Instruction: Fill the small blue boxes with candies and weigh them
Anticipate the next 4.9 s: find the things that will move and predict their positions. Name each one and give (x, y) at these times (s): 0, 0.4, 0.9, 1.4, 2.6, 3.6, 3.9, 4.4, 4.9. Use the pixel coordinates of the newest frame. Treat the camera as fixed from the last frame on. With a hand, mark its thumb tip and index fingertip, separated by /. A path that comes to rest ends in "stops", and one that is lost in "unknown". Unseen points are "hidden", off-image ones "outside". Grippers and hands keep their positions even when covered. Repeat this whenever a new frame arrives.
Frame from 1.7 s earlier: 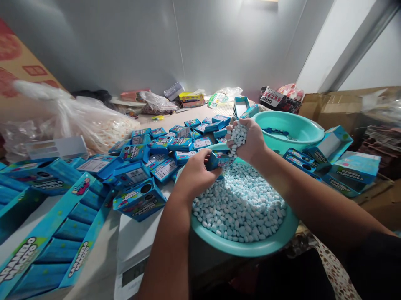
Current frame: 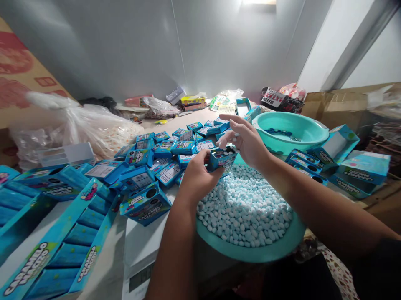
small blue candy box: (221, 161) (219, 158) (216, 157) (213, 156) (212, 156) (202, 152) (202, 152) (202, 151) (207, 154)
left hand: (225, 168)/(220, 157) (222, 165)/(216, 155) (222, 164)/(215, 154) (219, 163)/(212, 153) (218, 163)/(211, 153) (210, 155)/(198, 148) (210, 155)/(199, 149) (210, 156)/(198, 149) (213, 159)/(203, 150)
right hand: (229, 121)/(216, 117) (230, 116)/(214, 126) (236, 114)/(208, 144) (213, 135)/(211, 139) (217, 141)/(219, 140) unknown

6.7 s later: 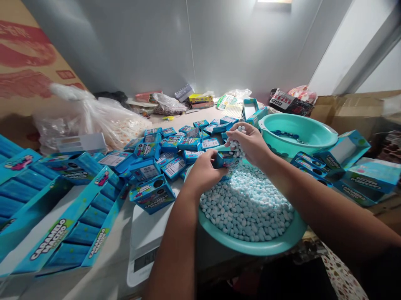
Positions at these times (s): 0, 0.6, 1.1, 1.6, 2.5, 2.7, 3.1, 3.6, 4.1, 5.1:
small blue candy box: (227, 160) (228, 160) (224, 159) (217, 151) (214, 150) (210, 151) (213, 150) (239, 137) (354, 176) hidden
left hand: (228, 170)/(226, 159) (227, 171)/(227, 159) (226, 168)/(224, 156) (222, 159)/(216, 148) (218, 157)/(211, 147) (219, 155)/(213, 149) (217, 157)/(211, 149) (224, 150)/(211, 141) (218, 154)/(211, 153) (220, 160)/(215, 159)
right hand: (226, 132)/(231, 132) (230, 128)/(237, 130) (235, 122)/(233, 133) (224, 132)/(219, 142) (225, 135)/(220, 139) (217, 156)/(211, 154) (219, 147)/(220, 150) (236, 139)/(238, 124) (354, 174)/(352, 169) unknown

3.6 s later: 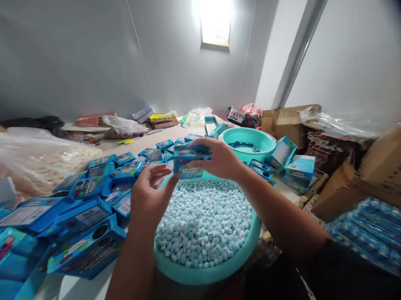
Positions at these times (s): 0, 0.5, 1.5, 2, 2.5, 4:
small blue candy box: (191, 160) (290, 173) hidden hidden (254, 176) (254, 176)
left hand: (180, 174)/(166, 166) (177, 178)/(171, 177) (180, 183)/(177, 183) (180, 182)/(178, 184) (178, 181)/(178, 183) (175, 180)/(154, 162)
right hand: (187, 163)/(190, 147) (290, 171)/(288, 167) unknown

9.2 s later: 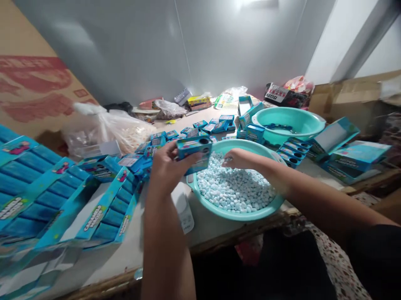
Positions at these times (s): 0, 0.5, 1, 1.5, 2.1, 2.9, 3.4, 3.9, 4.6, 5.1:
small blue candy box: (195, 154) (224, 162) (224, 163) (225, 163) (225, 163) (189, 150) (160, 193) (160, 193) (158, 193) (204, 176)
handful of pale blue candies: (228, 159) (238, 134) (230, 137) (230, 139) (233, 145) hidden hidden hidden hidden hidden
left hand: (203, 155)/(195, 147) (229, 162)/(224, 155) (230, 163)/(226, 157) (230, 163)/(226, 158) (230, 162)/(225, 157) (194, 154)/(181, 144) (150, 194)/(130, 178) (130, 197)/(139, 188) (148, 205)/(147, 192) (192, 181)/(201, 169)
right hand: (223, 166)/(231, 166) (232, 116)/(231, 125) (222, 119)/(223, 128) (223, 120)/(225, 132) (225, 128)/(227, 135) (224, 149)/(228, 152) (219, 144)/(227, 148) (222, 174)/(223, 167) (225, 173)/(228, 169) (226, 171)/(224, 169)

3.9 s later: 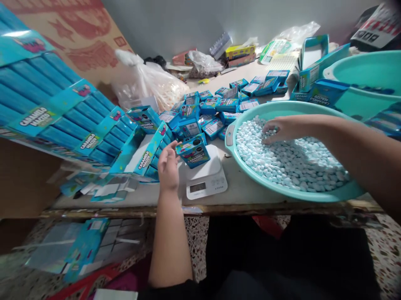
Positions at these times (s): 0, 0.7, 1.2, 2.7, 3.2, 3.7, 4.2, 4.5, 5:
small blue candy box: (193, 152) (193, 150) (246, 140) (191, 150) stops
left hand: (169, 147)/(176, 142) (185, 159)/(182, 147) (235, 141)/(247, 128) (188, 157)/(185, 155) (160, 153)/(173, 141) (163, 154)/(174, 145) (166, 152)/(175, 146) (160, 154)/(173, 146) (167, 152)/(176, 146)
right hand: (262, 142)/(263, 136) (266, 142)/(269, 139) (267, 141)/(264, 138) (262, 143)/(263, 139) (269, 136)/(269, 134) (267, 131)/(266, 129) (242, 119)/(241, 119) (196, 134)/(194, 131) (193, 143)/(190, 143)

